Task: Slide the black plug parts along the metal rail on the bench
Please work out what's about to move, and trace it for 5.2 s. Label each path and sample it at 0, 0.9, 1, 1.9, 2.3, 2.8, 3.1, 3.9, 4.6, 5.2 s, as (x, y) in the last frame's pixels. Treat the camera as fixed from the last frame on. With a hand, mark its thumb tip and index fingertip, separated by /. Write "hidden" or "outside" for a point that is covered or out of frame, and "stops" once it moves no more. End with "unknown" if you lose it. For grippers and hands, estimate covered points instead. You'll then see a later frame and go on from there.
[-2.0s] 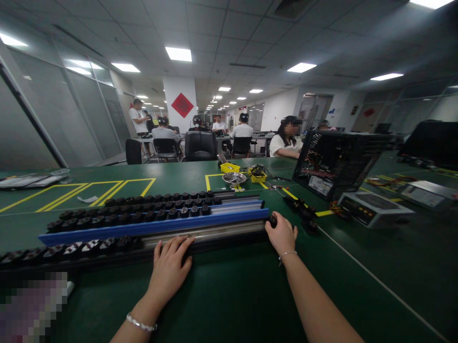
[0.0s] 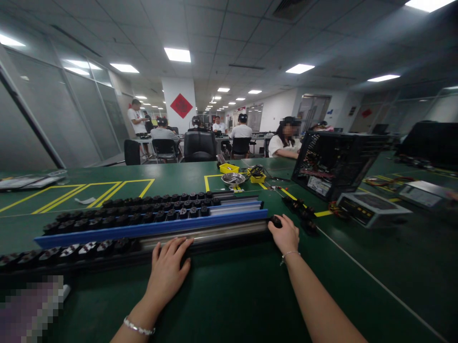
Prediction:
black plug part: (276, 221) (280, 221) (280, 222) (282, 221) (282, 221) (284, 221) (285, 220) (290, 222) (297, 222) (306, 222)
right hand: (271, 222)/(274, 216) (275, 222)/(277, 216) (276, 221)/(278, 216) (277, 221)/(281, 214) (277, 221)/(281, 214) (279, 221)/(282, 214) (279, 221)/(284, 214) (284, 220)/(287, 218) (291, 221)/(292, 220) (302, 224)/(306, 218)

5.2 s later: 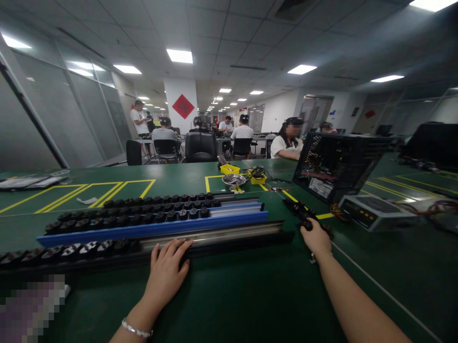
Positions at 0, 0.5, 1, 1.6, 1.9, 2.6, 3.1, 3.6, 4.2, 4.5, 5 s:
black plug part: (307, 225) (315, 229) (326, 234) stops
black plug part: (134, 245) (134, 245) (123, 246) (124, 246) (125, 248) (130, 246) (133, 245) (136, 245) (138, 244) (139, 244) (142, 243)
left hand: (183, 259)/(192, 242) (170, 245)/(168, 233) (129, 245)/(115, 242) (130, 244)/(118, 244) (130, 244)/(120, 244) (135, 243)/(123, 243) (137, 243)/(125, 242) (140, 243)/(128, 241) (141, 243)/(131, 241) stops
right hand: (303, 226)/(307, 220) (307, 227)/(310, 221) (288, 226)/(286, 216) (262, 233)/(258, 230) (262, 234)/(258, 232) (262, 234)/(259, 234) stops

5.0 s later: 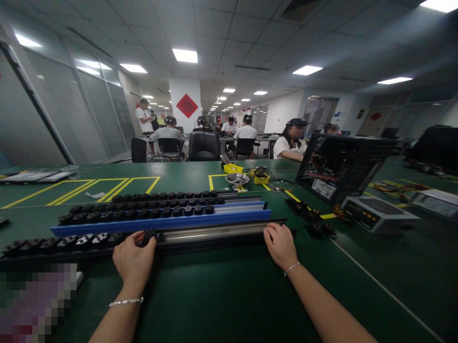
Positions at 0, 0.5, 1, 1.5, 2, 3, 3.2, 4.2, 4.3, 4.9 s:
black plug part: (149, 236) (149, 237) (151, 237) (151, 238) (152, 237) (159, 233) (161, 234) (164, 233) stops
left hand: (151, 236)/(142, 233) (152, 236)/(144, 233) (157, 235)/(144, 236) (155, 235)/(146, 237) (156, 235)/(147, 238) (162, 235)/(155, 237) (163, 235)/(156, 238) (168, 234)/(160, 236) stops

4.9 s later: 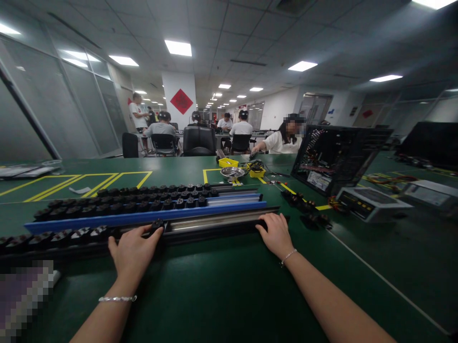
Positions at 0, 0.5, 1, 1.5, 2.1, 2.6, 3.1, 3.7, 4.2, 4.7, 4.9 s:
black plug part: (157, 227) (157, 226) (157, 226) (159, 225) (163, 224) (164, 225) (165, 224) (168, 224) (169, 224) stops
left hand: (159, 228)/(152, 231) (159, 228)/(152, 230) (157, 228)/(152, 230) (157, 229)/(152, 229) (160, 230)/(156, 228) (160, 229)/(157, 227) (162, 229)/(158, 228) (163, 230)/(160, 228) (165, 230)/(162, 227) stops

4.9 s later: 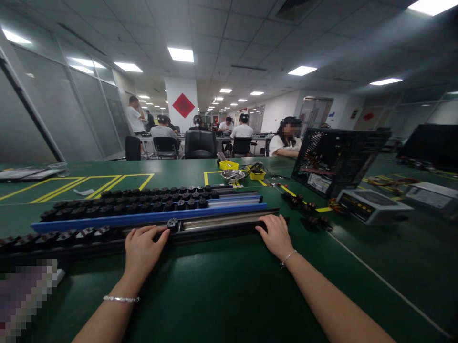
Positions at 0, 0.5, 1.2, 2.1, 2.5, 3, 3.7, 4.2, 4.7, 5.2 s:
black plug part: (172, 224) (176, 224) (179, 224) (182, 224) (185, 224) (187, 223) (190, 223) stops
left hand: (167, 231)/(164, 230) (169, 231)/(168, 230) (172, 233)/(172, 229) (174, 235)/(176, 229) (177, 237)/(179, 229) (179, 238)/(181, 229) (180, 240)/(183, 229) stops
right hand: (258, 225)/(258, 223) (258, 225)/(258, 223) (258, 225)/(258, 223) (258, 225)/(257, 222) (258, 225)/(257, 222) (258, 225)/(257, 222) (258, 225)/(257, 222) (251, 232)/(245, 221) (213, 239)/(203, 225) (208, 238)/(199, 228)

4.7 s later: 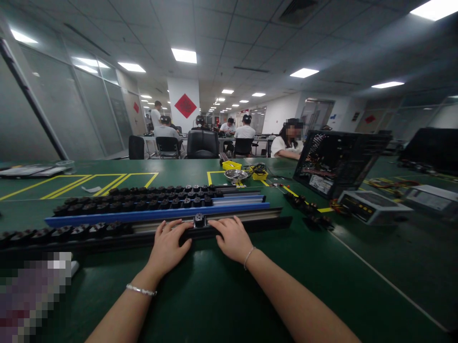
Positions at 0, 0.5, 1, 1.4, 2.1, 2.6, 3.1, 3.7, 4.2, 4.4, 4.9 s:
black plug part: (199, 221) (200, 220) (201, 220) (204, 221) (207, 220) (207, 220) (209, 219) (211, 220) (212, 220) stops
right hand: (219, 236)/(210, 223) (215, 235)/(206, 225) (215, 236)/(206, 225) (217, 236)/(208, 225) (221, 237)/(211, 224) (222, 236)/(212, 224) (224, 236)/(214, 224) (225, 235)/(216, 224) (228, 234)/(216, 223) (229, 233)/(216, 223) (232, 232)/(219, 224)

